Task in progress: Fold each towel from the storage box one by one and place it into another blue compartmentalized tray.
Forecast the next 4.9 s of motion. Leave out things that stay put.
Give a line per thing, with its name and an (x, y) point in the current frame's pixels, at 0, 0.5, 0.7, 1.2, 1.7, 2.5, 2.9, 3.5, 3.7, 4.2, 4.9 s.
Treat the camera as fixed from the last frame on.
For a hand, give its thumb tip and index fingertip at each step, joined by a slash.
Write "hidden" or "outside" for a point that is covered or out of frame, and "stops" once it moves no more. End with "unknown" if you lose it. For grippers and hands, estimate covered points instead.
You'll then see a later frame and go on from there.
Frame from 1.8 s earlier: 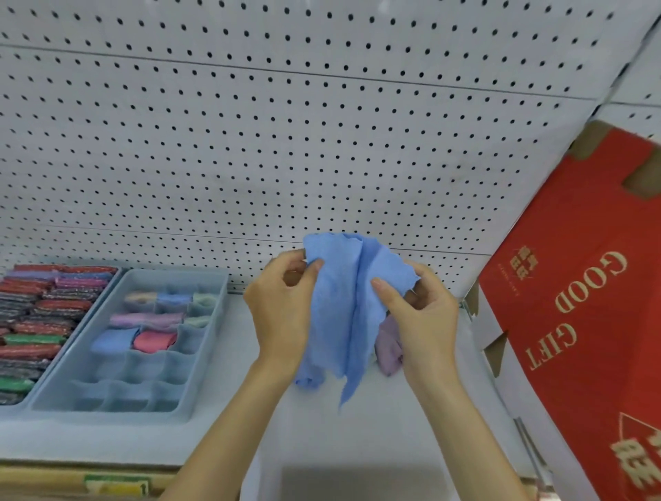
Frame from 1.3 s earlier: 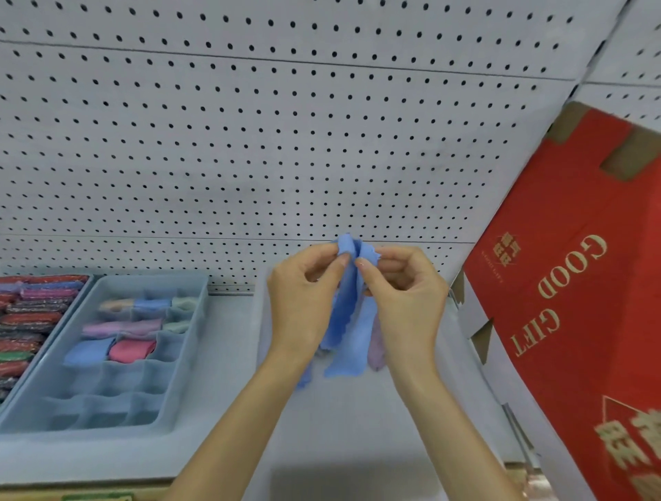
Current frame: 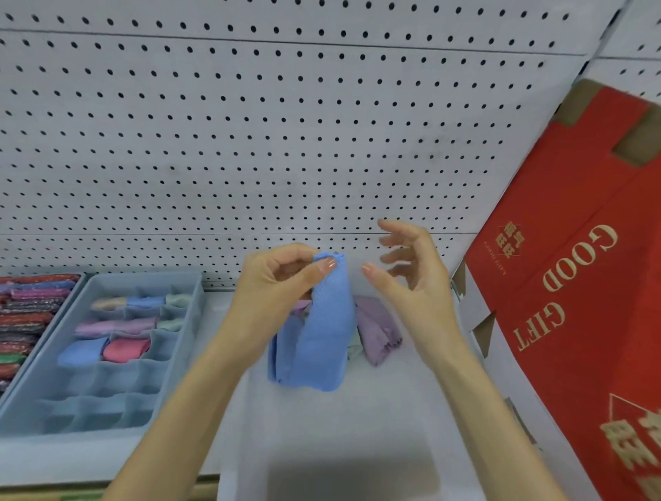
light blue towel: (324, 325) (314, 349) (312, 338) (304, 320) (354, 271) (364, 251) (349, 265) (353, 263) (338, 224) (367, 227) (387, 199)
left hand: (336, 260)/(337, 272) (321, 286)/(316, 292) (299, 266)/(288, 279) (286, 245)/(283, 267) (283, 199)/(293, 220) (313, 207)/(324, 204) (302, 179)/(310, 185) (377, 129)/(362, 122) (396, 152)/(370, 127) (309, 70)/(388, 109) (413, 219)/(428, 186)
right hand: (361, 265)/(379, 225) (325, 325)/(315, 282) (347, 301)/(361, 286) (357, 304)/(364, 305) (415, 199)/(405, 203) (445, 204)/(429, 214) (424, 199)/(419, 200) (376, 102)/(363, 96) (351, 153)/(360, 85) (369, 117)/(395, 110) (404, 73)/(421, 83)

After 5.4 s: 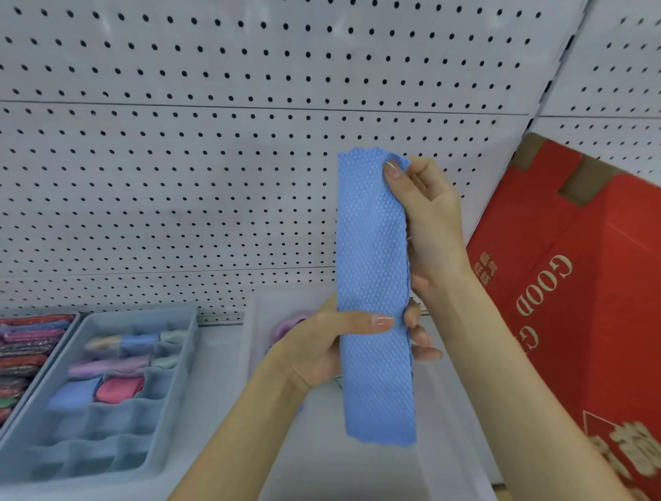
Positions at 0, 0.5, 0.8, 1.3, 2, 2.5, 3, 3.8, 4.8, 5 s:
light blue towel: (374, 294) (341, 354) (329, 358) (321, 349) (303, 350) (290, 383) (296, 383) (291, 401) (122, 458) (82, 453)
left hand: (413, 320)/(437, 289) (349, 312)/(359, 303) (343, 328)/(347, 322) (313, 313)/(306, 308) (315, 335)/(317, 305) (303, 362)/(307, 356) (285, 395)/(289, 380) (284, 425)/(290, 375) (101, 463)/(102, 459) (61, 445)/(37, 462)
right hand: (383, 167)/(388, 174) (367, 292)/(352, 314) (352, 319)/(351, 326) (336, 322)/(335, 301) (318, 300)/(319, 303) (310, 323)/(299, 326) (301, 383)/(300, 378) (294, 422)/(300, 377) (117, 459)/(119, 448) (71, 451)/(88, 443)

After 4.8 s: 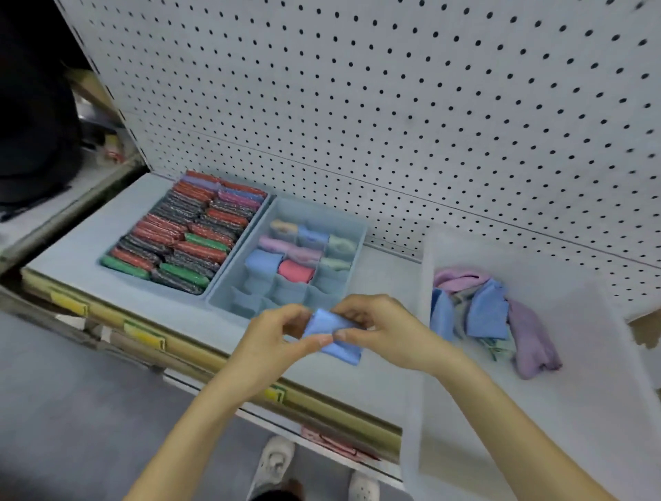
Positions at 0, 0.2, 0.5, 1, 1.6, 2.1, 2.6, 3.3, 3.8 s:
light blue towel: (335, 336) (295, 314) (325, 267) (323, 281) stops
light blue towel: (442, 315) (442, 315) (442, 315) (442, 315) (442, 315) (442, 315) (442, 315) (437, 329) (537, 298)
left hand: (335, 335)/(328, 330) (287, 302)/(274, 308) (243, 268)/(248, 270) (238, 271)/(241, 291) (240, 276)/(236, 295) (241, 277)/(236, 295) (282, 262)/(288, 281) (453, 317)/(439, 296) (505, 248)/(516, 246)
right hand: (335, 335)/(333, 326) (292, 310)/(301, 309) (331, 265)/(334, 258) (330, 271)/(329, 271) (326, 280)/(333, 287) (333, 279)/(331, 286) (358, 261)/(348, 256) (434, 294)/(439, 295) (548, 283)/(554, 271)

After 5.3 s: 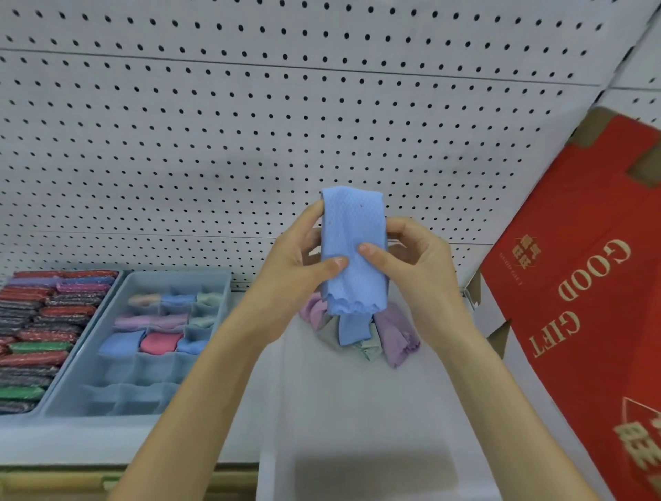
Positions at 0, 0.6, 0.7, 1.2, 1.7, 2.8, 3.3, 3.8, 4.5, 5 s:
light blue towel: (353, 251) (348, 281) (349, 304) (334, 309) (143, 363) (103, 367) (102, 371) stops
light blue towel: (354, 329) (354, 329) (354, 329) (354, 329) (354, 329) (354, 329) (354, 329) (354, 329) (354, 329) (352, 310)
left hand: (345, 257)/(342, 198) (323, 293)/(348, 283) (317, 291)/(345, 291) (331, 327)/(329, 284) (150, 356)/(107, 375) (20, 362)/(61, 360) (19, 359)/(59, 358) (22, 360)/(66, 357) (278, 318)/(291, 326) (294, 323)/(309, 328)
right hand: (360, 246)/(366, 232) (369, 300)/(352, 284) (384, 296)/(363, 291) (338, 326)/(337, 292) (141, 376)/(142, 357) (122, 380)/(112, 369) (123, 370)/(112, 376) (108, 360)/(114, 369) (355, 323)/(354, 315) (344, 332)/(349, 325)

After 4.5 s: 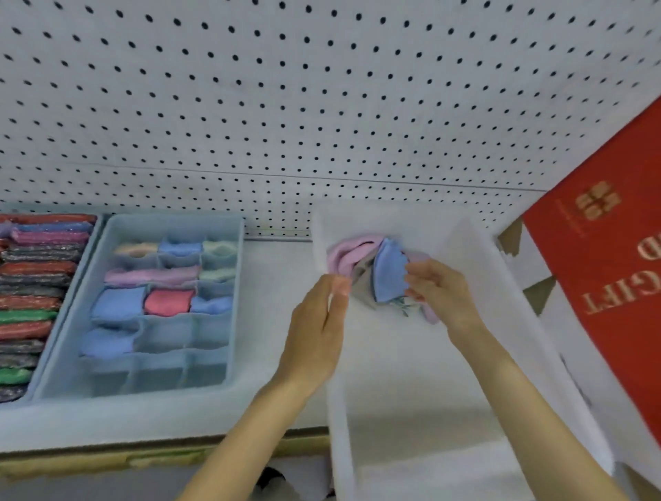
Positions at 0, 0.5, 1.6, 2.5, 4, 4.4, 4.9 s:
light blue towel: (389, 271) (390, 261) (528, 250) (513, 241) (430, 337) (422, 339) (425, 341)
left hand: (343, 282)/(355, 290) (363, 287)/(369, 290) (525, 214)/(534, 201) (465, 235)/(488, 209) (371, 348)/(371, 329) (359, 335)/(343, 320) (354, 353)/(354, 340)
right hand: (409, 279)/(406, 270) (381, 285)/(385, 277) (565, 140)/(544, 142) (524, 230)/(533, 206) (467, 334)/(454, 312) (460, 359)/(460, 349) (395, 348)/(393, 340)

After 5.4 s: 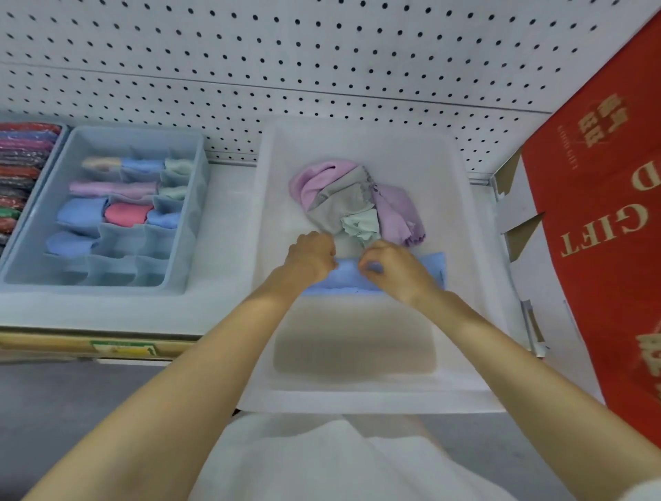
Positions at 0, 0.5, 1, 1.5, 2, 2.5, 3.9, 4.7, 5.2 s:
light blue towel: (362, 277) (372, 280) (381, 212) (411, 191) (464, 145) (485, 41) (8, 179) (103, 236) (91, 237)
left hand: (334, 262)/(329, 251) (339, 285)/(327, 280) (366, 178)/(383, 174) (418, 88)/(420, 130) (412, 76)/(478, 71) (467, 75)/outside (5, 160)/(10, 164) outside/(37, 239) outside/(39, 240)
right hand: (366, 270)/(361, 271) (383, 266)/(397, 262) (381, 214)/(400, 220) (421, 108)/(403, 109) (509, 119)/(493, 106) outside (81, 175)/(30, 175) (135, 266)/(115, 246) (90, 215)/(114, 235)

